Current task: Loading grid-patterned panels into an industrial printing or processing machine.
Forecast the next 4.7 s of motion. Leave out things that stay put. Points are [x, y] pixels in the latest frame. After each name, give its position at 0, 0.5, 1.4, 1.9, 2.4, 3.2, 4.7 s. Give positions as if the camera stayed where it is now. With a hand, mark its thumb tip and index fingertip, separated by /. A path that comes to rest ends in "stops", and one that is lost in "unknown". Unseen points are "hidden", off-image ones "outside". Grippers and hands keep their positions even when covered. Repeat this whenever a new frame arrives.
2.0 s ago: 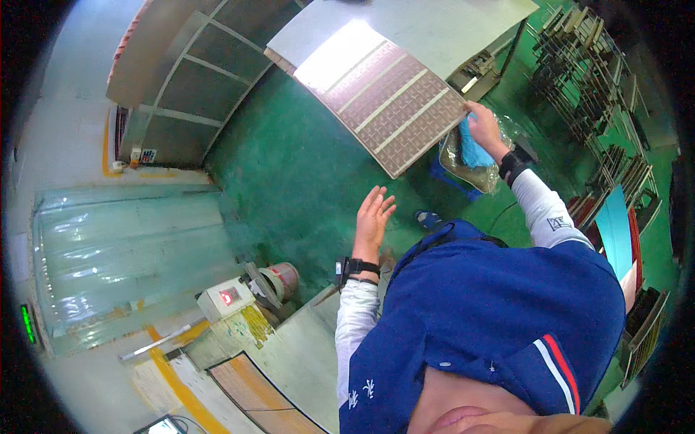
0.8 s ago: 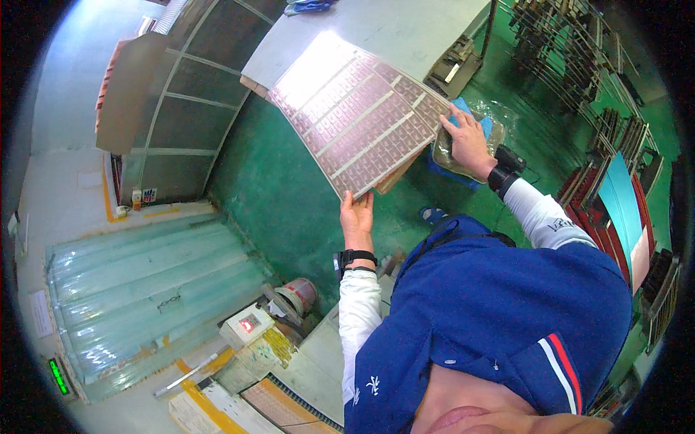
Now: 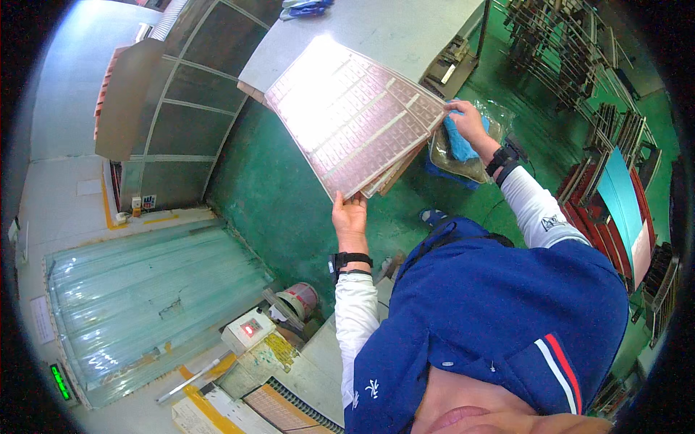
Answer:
copper grid-patterned panel: [342, 117] [338, 122] [296, 188] [294, 330] [367, 312] [389, 363] [384, 380]
copper grid-patterned panel: [418, 106] [415, 103] [378, 160] [322, 247] [317, 263] [306, 309] [304, 321]
left hand: [337, 191]/[342, 185] [327, 204]/[330, 201] [327, 271]/[326, 264] [404, 348]/[396, 342] [453, 283]/[443, 282] [466, 327]/[458, 326] [462, 353]/[451, 358]
right hand: [452, 116]/[448, 106] [443, 115]/[436, 114] [396, 192]/[386, 193] [375, 262]/[374, 261] [360, 219]/[354, 229] [334, 237]/[337, 244] [320, 251]/[317, 253]

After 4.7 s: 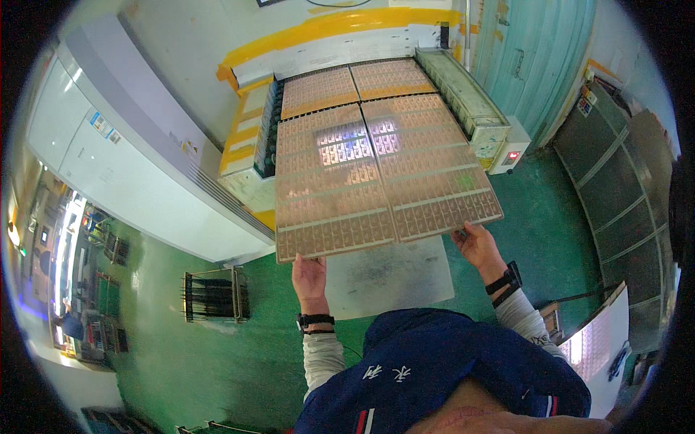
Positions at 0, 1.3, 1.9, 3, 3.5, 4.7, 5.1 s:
copper grid-patterned panel: [328, 179] [327, 164] [326, 158] [328, 150] [328, 148] [327, 138] [335, 130]
copper grid-patterned panel: [426, 163] [423, 152] [423, 148] [422, 142] [420, 139] [416, 129] [421, 118]
left hand: [298, 256]/[299, 244] [295, 238]/[297, 225] [296, 232]/[298, 221] [295, 222]/[297, 212] [294, 218]/[297, 210] [297, 211]/[303, 201] [309, 218]/[312, 204]
right hand: [468, 223]/[465, 218] [464, 208]/[461, 204] [463, 202]/[461, 202] [462, 196]/[457, 196] [461, 192]/[456, 192] [456, 181]/[450, 183] [458, 189]/[452, 190]

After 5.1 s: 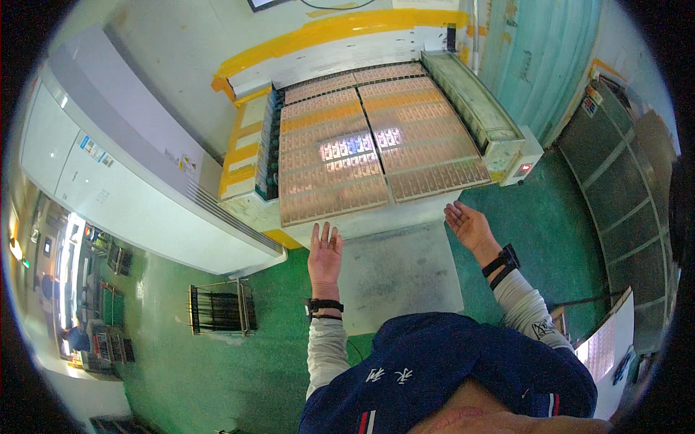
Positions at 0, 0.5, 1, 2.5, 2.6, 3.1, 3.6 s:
copper grid-patterned panel: [595, 349] [595, 349] [595, 349] [595, 349] [595, 349] [595, 349] [590, 394]
left hand: [316, 239]/[318, 224] [431, 250]/[436, 244] [481, 271]/[481, 268] [553, 339]/[554, 339] [547, 345]/[551, 344] [537, 362]/[535, 359] [541, 359]/[538, 354]
right hand: [463, 205]/[457, 204] [451, 236]/[443, 218] [517, 251]/[493, 238] [587, 351]/[583, 320] [581, 357]/[578, 328] [542, 408]/[547, 412] [531, 401]/[543, 404]

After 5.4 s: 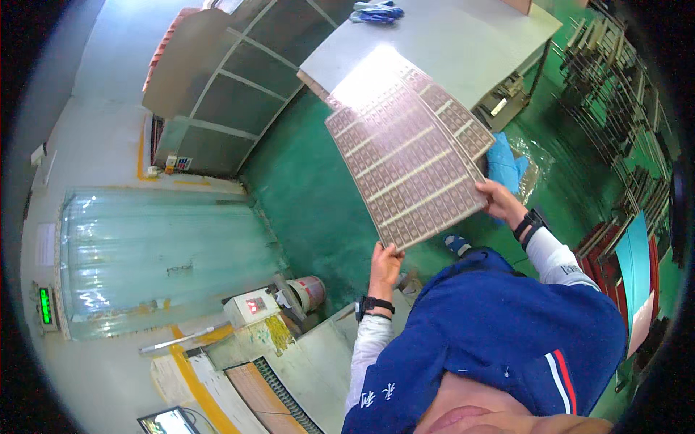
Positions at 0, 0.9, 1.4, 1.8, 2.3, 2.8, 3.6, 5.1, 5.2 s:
copper grid-patterned panel: [404, 168] [288, 319] [327, 382] [329, 394] [322, 396] [334, 416] [330, 419] [322, 430] [323, 429]
copper grid-patterned panel: hidden hidden [329, 321] [327, 330] [305, 328] [304, 346] [300, 354] [289, 355] [288, 354]
left hand: [391, 244]/[388, 239] [375, 371]/[365, 369] [417, 380]/[408, 378] [402, 393]/[397, 391] [389, 406]/[381, 399] [398, 421]/[390, 417] [387, 412]/[382, 413] [370, 432]/[366, 432] [372, 430]/[368, 430]
right hand: [478, 183]/[470, 181] [377, 288]/[368, 289] [356, 325]/[353, 329] [345, 332]/[346, 335] [324, 323]/[325, 327] [323, 323]/[327, 327] [334, 347]/[335, 348] [310, 340]/[310, 341] [309, 339]/[310, 340]

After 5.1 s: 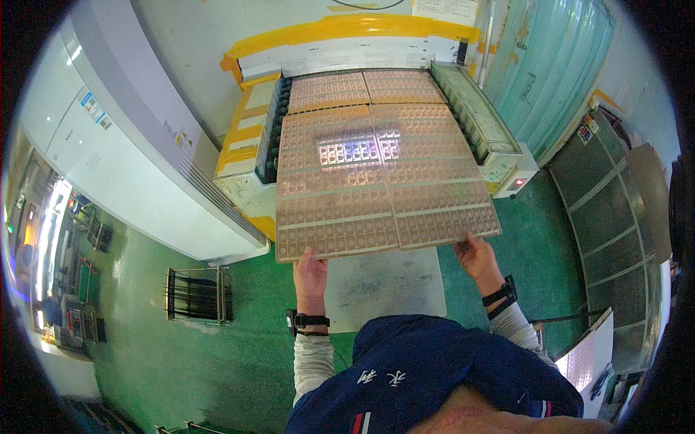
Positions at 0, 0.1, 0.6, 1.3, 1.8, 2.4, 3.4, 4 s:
copper grid-patterned panel: [333, 179] [333, 178] [333, 176] [331, 169] [332, 165] stops
copper grid-patterned panel: [432, 173] [433, 172] [432, 168] [431, 162] [430, 160] [428, 153] stops
left hand: [308, 248]/[306, 239] [308, 249]/[305, 239] [308, 244]/[304, 233] [305, 237]/[302, 228] [304, 230]/[303, 226] [310, 226]/[311, 222] [333, 225]/[333, 214] [409, 288]/[412, 290]
right hand: [471, 233]/[466, 229] [471, 232]/[466, 228] [470, 228]/[465, 223] [469, 220]/[464, 215] [467, 217]/[462, 215] [460, 217]/[453, 218] [474, 273]/[468, 271] [491, 330]/[488, 327]

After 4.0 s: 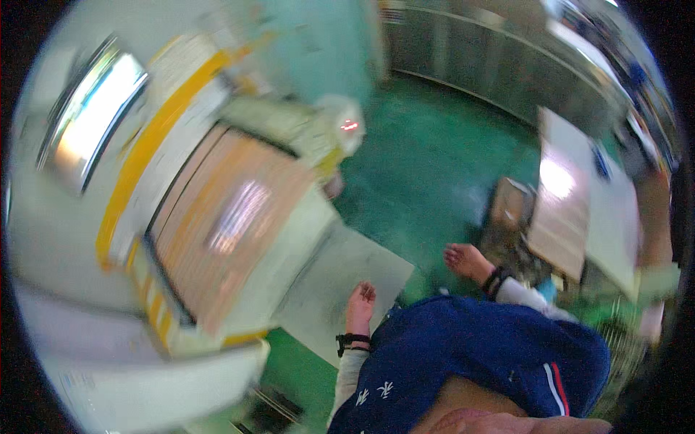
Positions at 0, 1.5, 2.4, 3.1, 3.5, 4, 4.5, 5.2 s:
copper grid-patterned panels: [559, 212] [630, 224] [628, 228] [619, 219] [624, 186] [619, 206] [579, 301] [563, 314]
left hand: [359, 286]/[363, 284] [537, 239]/[533, 239] [538, 234]/[535, 235] [547, 242]/[545, 240] [567, 245]/[563, 243] [546, 300]/[541, 294] [509, 352]/[502, 348] [500, 353]/[496, 350]
right hand: [454, 245]/[449, 246] [579, 283]/[588, 273] [583, 290]/[587, 283] [580, 281]/[573, 276] [573, 265]/[567, 263] [575, 226]/[561, 224] [535, 256]/[528, 259] [530, 251]/[520, 257]

